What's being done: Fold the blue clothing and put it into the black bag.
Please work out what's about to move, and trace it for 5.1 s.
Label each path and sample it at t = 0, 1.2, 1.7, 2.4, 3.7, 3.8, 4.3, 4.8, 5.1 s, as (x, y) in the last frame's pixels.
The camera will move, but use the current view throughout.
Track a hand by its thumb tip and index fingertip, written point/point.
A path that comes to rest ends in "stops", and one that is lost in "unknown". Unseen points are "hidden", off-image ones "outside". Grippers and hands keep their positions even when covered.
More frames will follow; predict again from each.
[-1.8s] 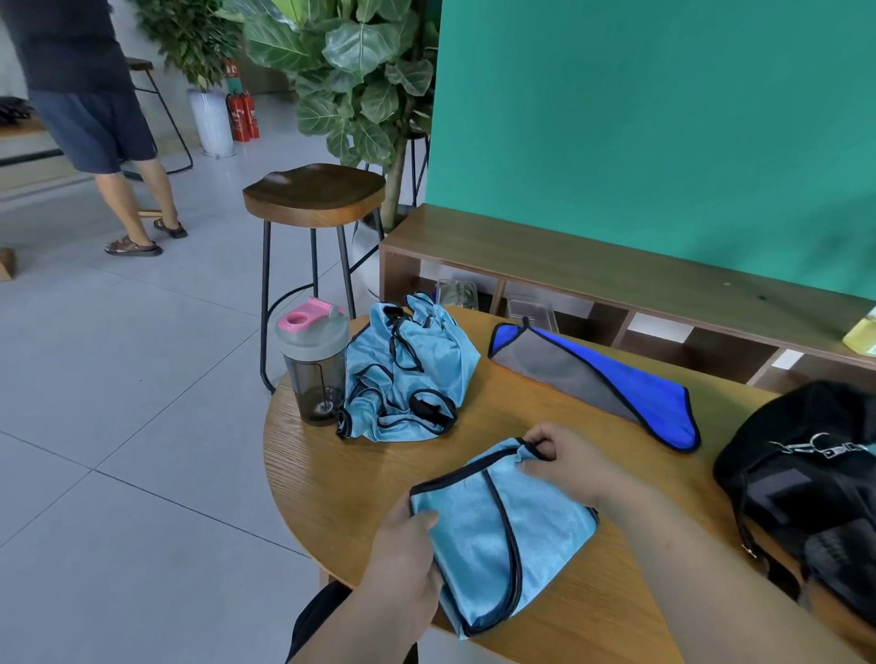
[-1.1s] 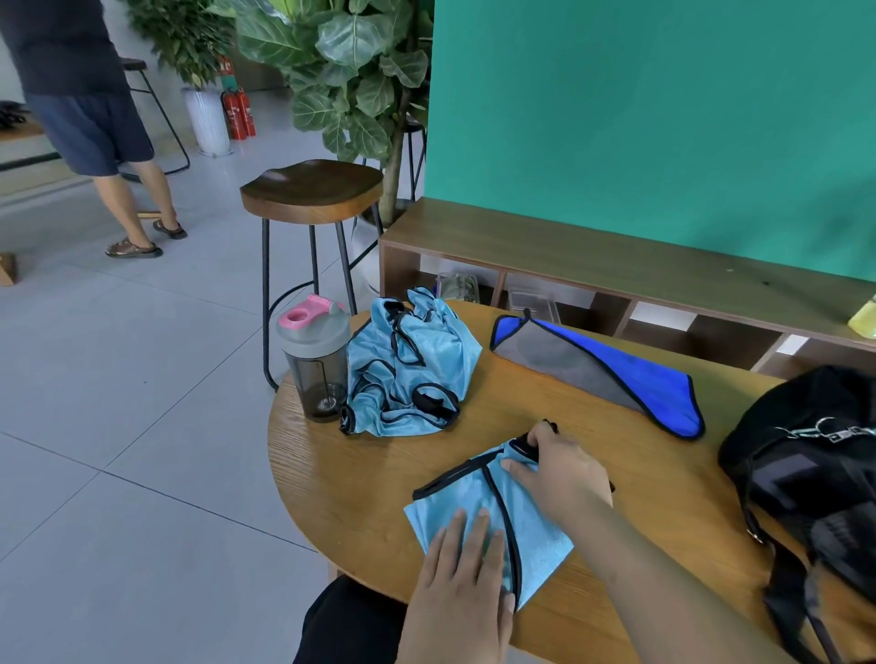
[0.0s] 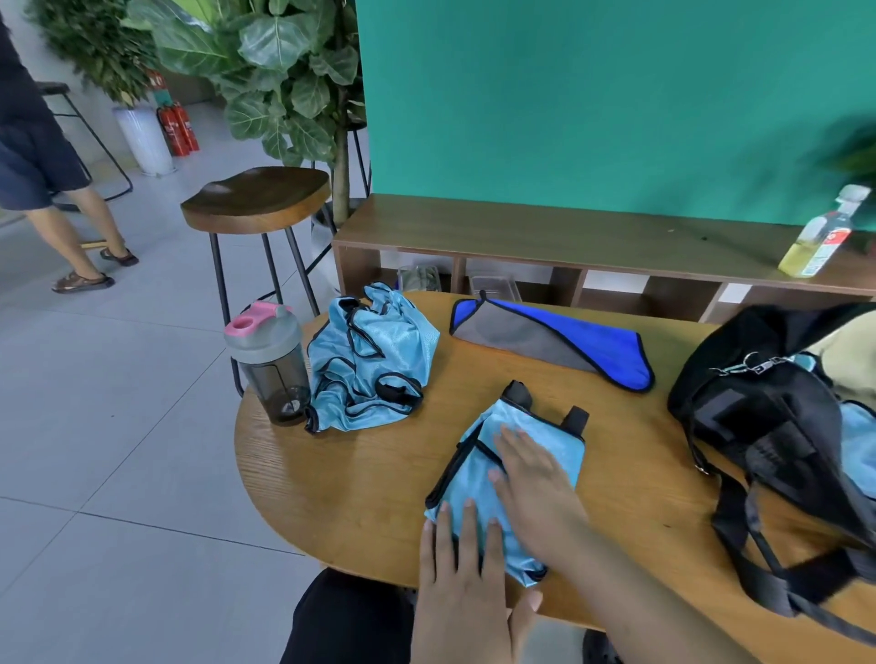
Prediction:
light blue vest with black trim: (495, 479) (526, 499) (528, 497) (530, 496) (539, 499) (537, 499) (539, 525) (547, 508) (540, 496)
left hand: (527, 586)/(483, 552) (498, 481)/(475, 433) (507, 534)/(509, 479) (513, 546)/(527, 506) (525, 584)/(534, 513) (524, 583)/(533, 517) (515, 605)/(532, 551) (510, 494)/(486, 523) (505, 468)/(489, 441)
right hand: (495, 465)/(500, 426) (550, 553)/(555, 481) (558, 555)/(559, 481) (551, 576)/(567, 541) (590, 592)/(598, 549) (586, 596)/(579, 548) (615, 578)/(602, 567) (592, 517)/(599, 529) (581, 479)/(597, 506)

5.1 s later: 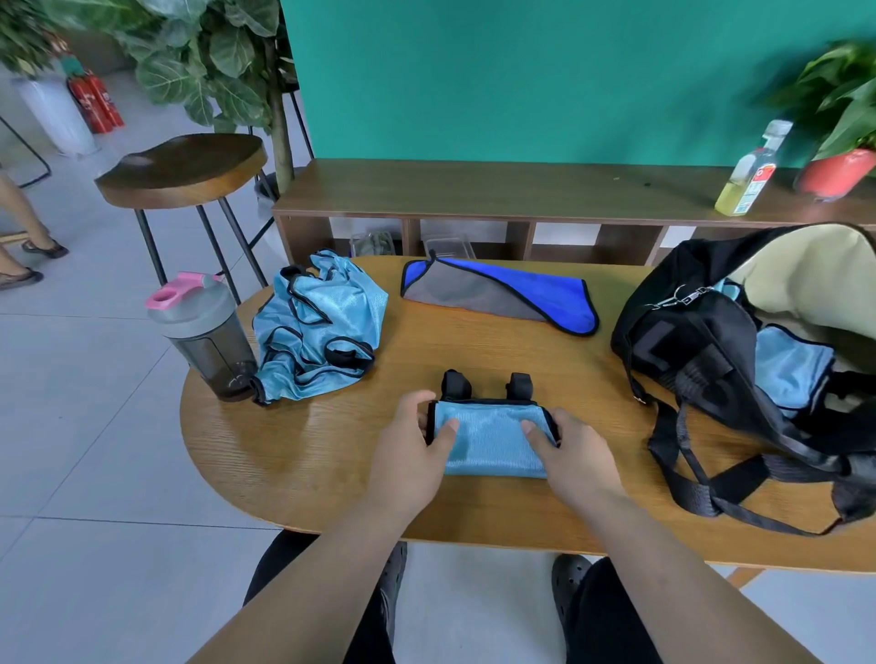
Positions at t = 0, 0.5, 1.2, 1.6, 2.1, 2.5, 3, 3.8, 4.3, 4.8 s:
light blue vest with black trim: (489, 438) (490, 430) (483, 430) (484, 432) (497, 456) (502, 473) (526, 474) (801, 375) (819, 327) (785, 351)
left hand: (452, 415)/(436, 392) (446, 413)/(435, 386) (488, 445)/(469, 395) (486, 443)/(472, 394) (467, 442)/(448, 400) (475, 451)/(457, 467) (516, 442)/(501, 438) (786, 355)/(757, 338) (807, 354)/(793, 307) (779, 391)/(739, 368)
right hand: (526, 418)/(543, 441) (530, 399)/(544, 407) (496, 432)/(493, 393) (493, 434)/(494, 394) (516, 436)/(525, 428) (527, 456)/(557, 470) (544, 456)/(559, 485) (808, 362)/(801, 362) (846, 326)/(846, 327) (819, 345)/(819, 352)

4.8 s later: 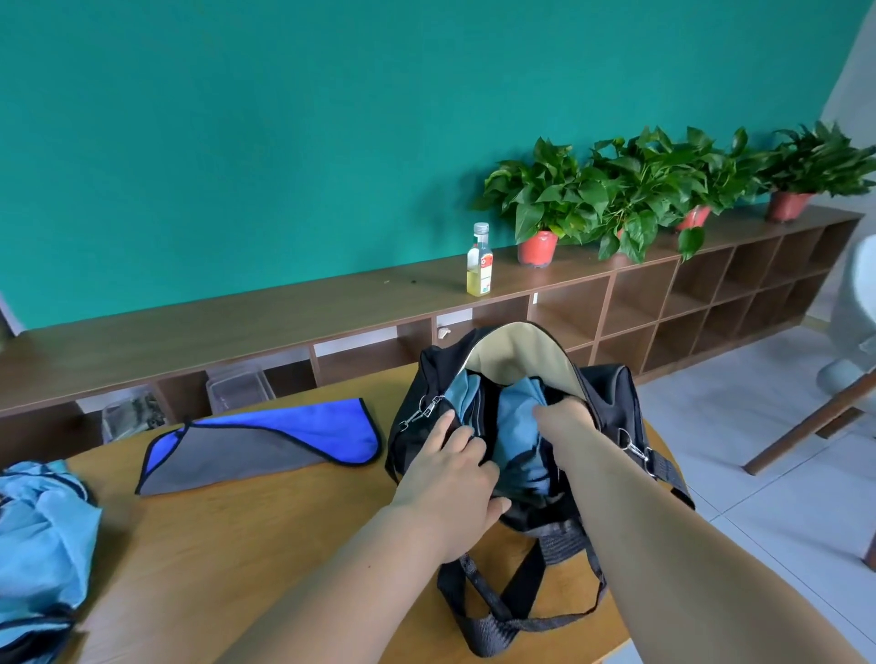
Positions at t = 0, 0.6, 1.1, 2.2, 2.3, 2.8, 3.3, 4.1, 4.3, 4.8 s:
light blue vest with black trim: (34, 575) (34, 575) (34, 575) (34, 575) (34, 575) (34, 575) (34, 575) (34, 575) (34, 575) (95, 603)
black duffel bag: (520, 435) (522, 439) (516, 435) (519, 424) (525, 423) (502, 408) stops
left hand: (509, 491)/(483, 469) (519, 529)/(486, 498) (517, 517)/(504, 498) (472, 446)/(449, 412) (464, 450)/(447, 406) (416, 511)/(413, 433) (255, 593)/(252, 508) outside/(35, 634) outside/(71, 655) outside
right hand: (544, 414)/(550, 416) (559, 431)/(547, 429) (547, 421)/(556, 396) (532, 390)/(528, 369) (564, 379)/(563, 365) (480, 440)/(471, 375) (288, 531)/(282, 448) (86, 657)/(69, 587) (62, 647)/(55, 596) (133, 567)/(127, 574)

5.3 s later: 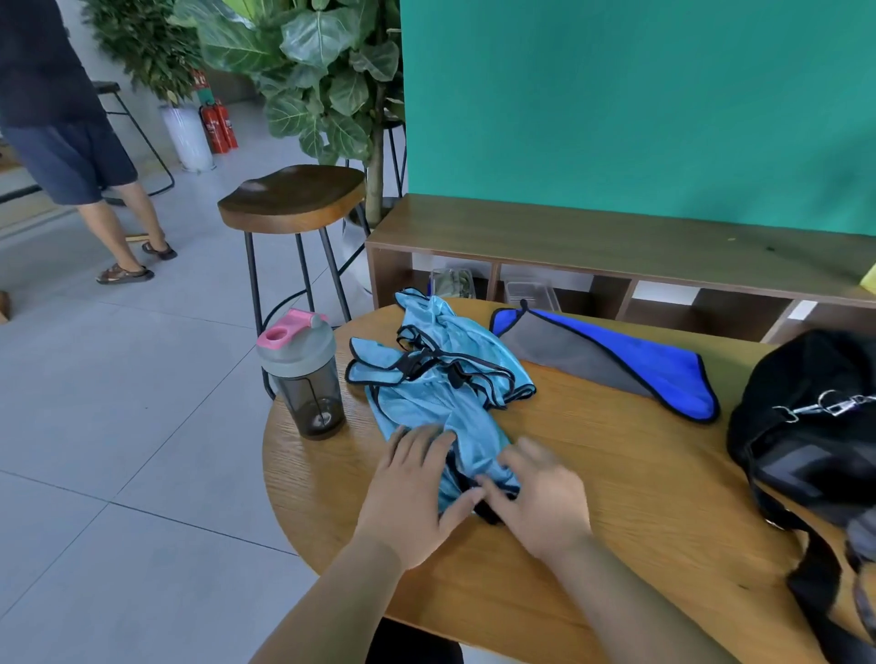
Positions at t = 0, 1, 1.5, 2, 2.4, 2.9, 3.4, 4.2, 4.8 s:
light blue vest with black trim: (465, 424) (619, 460) (674, 399) (733, 336) (574, 469) (601, 458) (637, 478) (616, 461) (614, 413)
light blue vest with black trim: (424, 349) (494, 391) (509, 400) (461, 402) (443, 392) (476, 426) stops
left hand: (479, 486)/(451, 437) (515, 464)/(537, 427) (475, 404)/(473, 372) (490, 435)/(464, 421) (462, 447)/(473, 406) (577, 527)/(563, 483) (586, 507)/(600, 466) (503, 358)/(525, 349) (501, 324)/(506, 321)
right hand: (483, 476)/(501, 474) (683, 338)/(671, 361) unknown

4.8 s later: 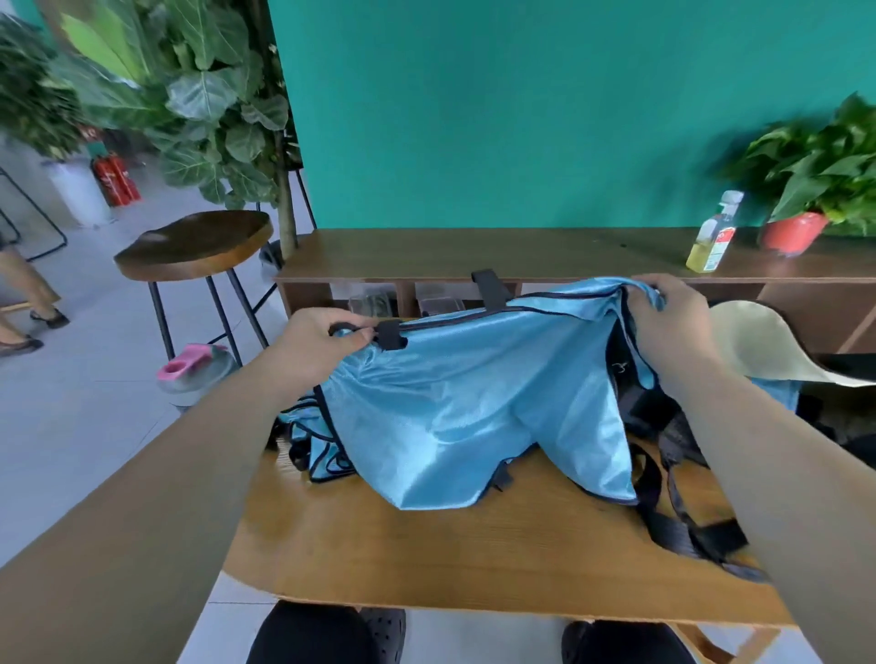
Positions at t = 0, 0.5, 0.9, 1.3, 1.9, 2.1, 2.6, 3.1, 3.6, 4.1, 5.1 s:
light blue vest with black trim: (486, 390) (475, 360) (450, 399) (453, 441) (485, 419) (507, 411) (496, 447) (501, 445) (492, 444) stops
left hand: (370, 328)/(375, 326) (322, 242)/(336, 252) (317, 285)/(328, 300) (343, 428)/(336, 409) (351, 448)/(363, 405) (395, 434)/(401, 408) (365, 434)/(373, 447) (371, 452)/(376, 459) (353, 453)/(361, 454) (340, 456)/(346, 453) (351, 460)/(348, 449)
right hand: (636, 284)/(628, 286) (632, 230)/(629, 254) (569, 260)/(603, 235) (413, 546)/(418, 493) (553, 415)/(552, 407) (594, 377)/(583, 369) (569, 425)/(564, 429) (457, 530)/(493, 483) (548, 486)/(547, 477) (598, 486)/(591, 460) (545, 499)/(549, 485)

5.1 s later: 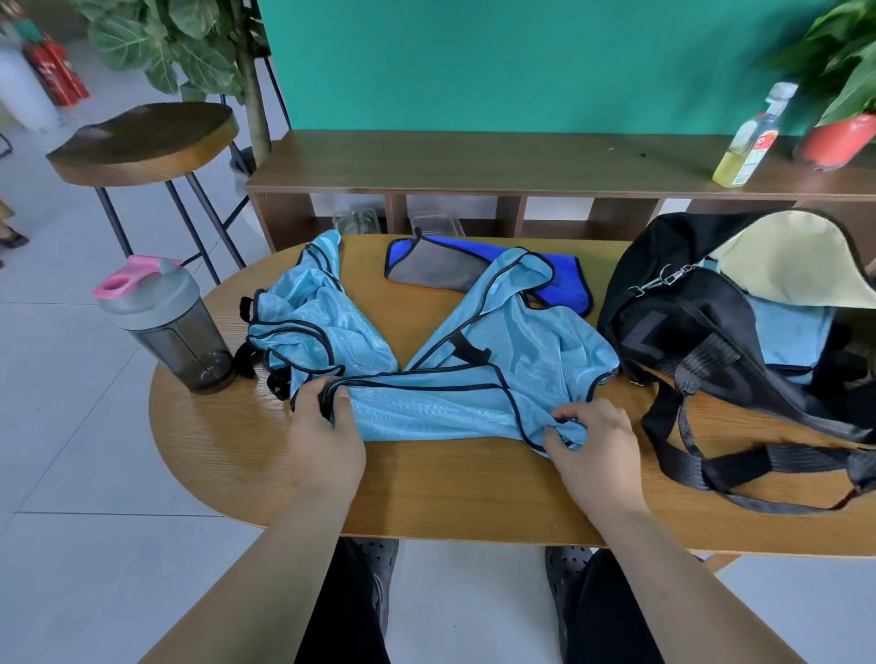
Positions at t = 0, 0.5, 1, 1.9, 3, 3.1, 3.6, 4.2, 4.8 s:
light blue vest with black trim: (493, 376) (497, 381) (492, 381) (489, 382) (511, 263) (509, 271) (498, 290) (503, 288) (512, 195)
left hand: (336, 390)/(333, 379) (334, 388)/(331, 381) (334, 387)/(334, 383) (336, 359)/(345, 358) (260, 79)/(256, 86) (264, 95)/(263, 112) (255, 137)/(266, 135) (226, 122)/(236, 114) outside
right hand: (547, 431)/(552, 416) (598, 392)/(595, 403) (548, 476)/(544, 461) (609, 378)/(608, 381) (792, 102)/(787, 72) (794, 108)/(779, 87) (780, 112)/(762, 135) (779, 113)/(754, 132) outside

